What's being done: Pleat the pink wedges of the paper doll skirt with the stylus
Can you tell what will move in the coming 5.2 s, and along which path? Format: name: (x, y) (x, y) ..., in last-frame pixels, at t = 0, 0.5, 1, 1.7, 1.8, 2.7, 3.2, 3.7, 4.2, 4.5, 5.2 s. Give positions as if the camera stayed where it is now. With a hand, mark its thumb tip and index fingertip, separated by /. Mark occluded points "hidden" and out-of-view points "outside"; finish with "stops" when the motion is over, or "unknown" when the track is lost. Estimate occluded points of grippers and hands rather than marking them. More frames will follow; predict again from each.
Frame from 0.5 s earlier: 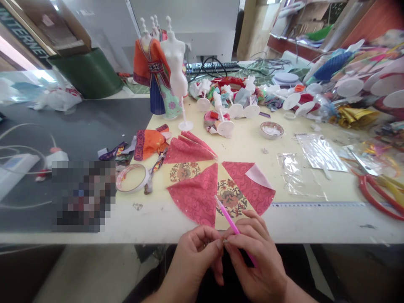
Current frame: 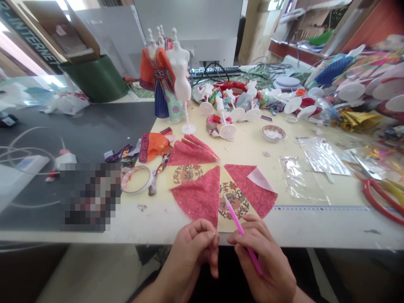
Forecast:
pink stylus: (244, 237) (253, 256) (255, 263) (250, 260) (253, 262) (225, 245) (223, 245) (228, 248) (225, 246) (223, 245) (224, 250)
left hand: (218, 230)/(215, 240) (209, 222)/(208, 222) (213, 222)/(207, 203) (213, 223)/(209, 205) (206, 220)/(206, 206) (184, 240)/(200, 219) (187, 241)/(201, 219) (189, 239)/(203, 217) stops
right hand: (243, 246)/(235, 242) (255, 261)/(242, 253) (255, 266)/(245, 262) (254, 263)/(243, 261) (255, 262)/(245, 259) (231, 251)/(220, 249) (231, 251)/(219, 251) (235, 251)/(222, 251) (232, 252)/(219, 251) (230, 252)/(218, 251) (231, 256)/(218, 253)

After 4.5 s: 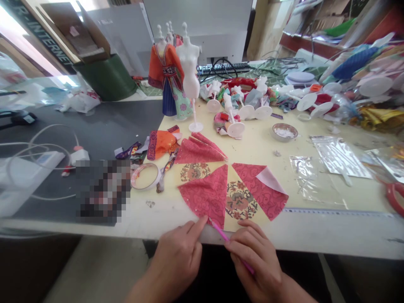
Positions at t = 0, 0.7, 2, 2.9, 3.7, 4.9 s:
pink stylus: (232, 246) (233, 250) (237, 249) (228, 215) (221, 211) (216, 211)
left hand: (193, 238)/(207, 216) (195, 236)/(209, 217) (191, 235)/(206, 214) (200, 237)/(216, 223) (197, 238)/(211, 220) (194, 246)/(211, 225)
right hand: (239, 253)/(226, 251) (240, 257)/(227, 253) (244, 255)/(230, 253) (229, 229)/(221, 224) (222, 222)/(216, 223) (222, 222)/(214, 226)

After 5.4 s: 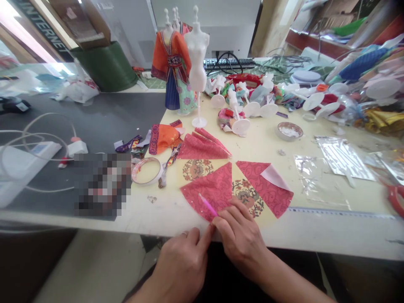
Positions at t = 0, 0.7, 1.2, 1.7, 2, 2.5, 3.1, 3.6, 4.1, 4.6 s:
pink stylus: (214, 213) (219, 220) (270, 194) (272, 203) (288, 222) (262, 228) (260, 231) (259, 238) (268, 235) (277, 258)
left hand: (198, 244)/(211, 230) (197, 245)/(214, 225) (188, 227)/(199, 207) (183, 181)/(189, 170) (206, 194)/(211, 188) (239, 218)/(234, 203) (245, 225)/(244, 217) (245, 225)/(241, 240) (243, 223)/(243, 239) (234, 220)/(238, 223)
right hand: (219, 224)/(215, 230) (232, 230)/(221, 235) (272, 208)/(260, 197) (276, 219)/(266, 206) (278, 224)/(275, 213) (254, 231)/(247, 223) (255, 232)/(245, 230) (257, 239)/(249, 239) (259, 232)/(251, 227) (273, 253)/(263, 251)

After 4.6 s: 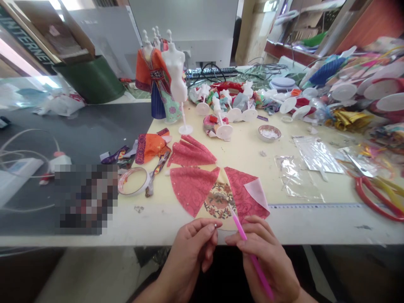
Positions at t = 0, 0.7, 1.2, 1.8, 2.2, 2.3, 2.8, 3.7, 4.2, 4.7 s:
pink stylus: (251, 254) (250, 250) (259, 250) (247, 248) (247, 246) (247, 246) (256, 237) (259, 234) (240, 239) (236, 234)
left hand: (216, 223)/(221, 225) (213, 220)/(218, 221) (215, 229)/(219, 229) (217, 230)/(222, 230) (215, 230)/(222, 230) (215, 229)/(222, 230) (214, 227)/(218, 223) (217, 228)/(219, 230) (219, 229)/(218, 232) (222, 230)/(219, 237)
right hand: (250, 250)/(238, 249) (247, 248)/(234, 239) (252, 244)/(242, 239) (242, 243)/(236, 244) (241, 240)/(234, 239) (241, 241)/(234, 240) (250, 234)/(244, 237) (254, 233)/(247, 230) (237, 238)/(228, 230) (231, 234)/(224, 228)

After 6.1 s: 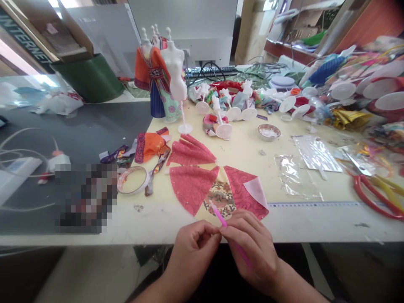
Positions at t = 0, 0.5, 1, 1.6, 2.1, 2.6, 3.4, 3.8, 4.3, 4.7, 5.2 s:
pink stylus: (230, 234) (235, 237) (236, 232) (232, 236) (258, 230) (312, 239) (255, 254) (255, 263) (243, 260) (243, 259) (228, 247)
left hand: (223, 232)/(225, 241) (225, 232)/(226, 241) (227, 233)/(228, 242) (225, 236)/(230, 243) (226, 232)/(224, 241) (223, 231)/(221, 238) (216, 226)/(215, 233) (214, 222)/(212, 229) (215, 222)/(213, 230) (217, 223)/(216, 231) (189, 231)/(196, 219)
right hand: (234, 237)/(219, 232) (235, 237)/(221, 232) (235, 235)/(225, 231) (234, 237)/(222, 233) (251, 234)/(250, 230) (295, 238)/(306, 229) (252, 254)/(243, 252) (254, 262)/(244, 261) (250, 262)/(242, 270) (251, 264)/(242, 272) (236, 250)/(222, 250)

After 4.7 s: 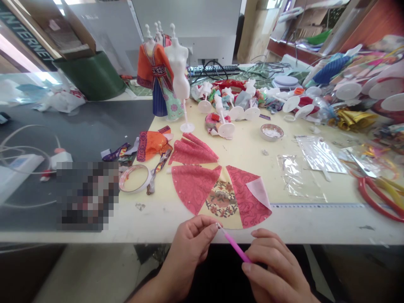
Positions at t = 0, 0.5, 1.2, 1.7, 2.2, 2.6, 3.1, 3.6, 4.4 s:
pink stylus: (247, 260) (231, 247) (218, 236) (218, 236) (219, 237) (219, 237) (221, 237) (220, 237) (223, 234)
left hand: (220, 222)/(219, 230) (191, 230)/(198, 219) (189, 226)/(195, 215) (192, 226)/(197, 213) stops
right hand: (255, 265)/(246, 272) (239, 250)/(225, 250) (227, 244)/(213, 240) (225, 243)/(213, 239) (226, 244)/(214, 239) (225, 244)/(213, 239) (226, 243)/(215, 236) (225, 242)/(214, 236) (229, 239)/(217, 235)

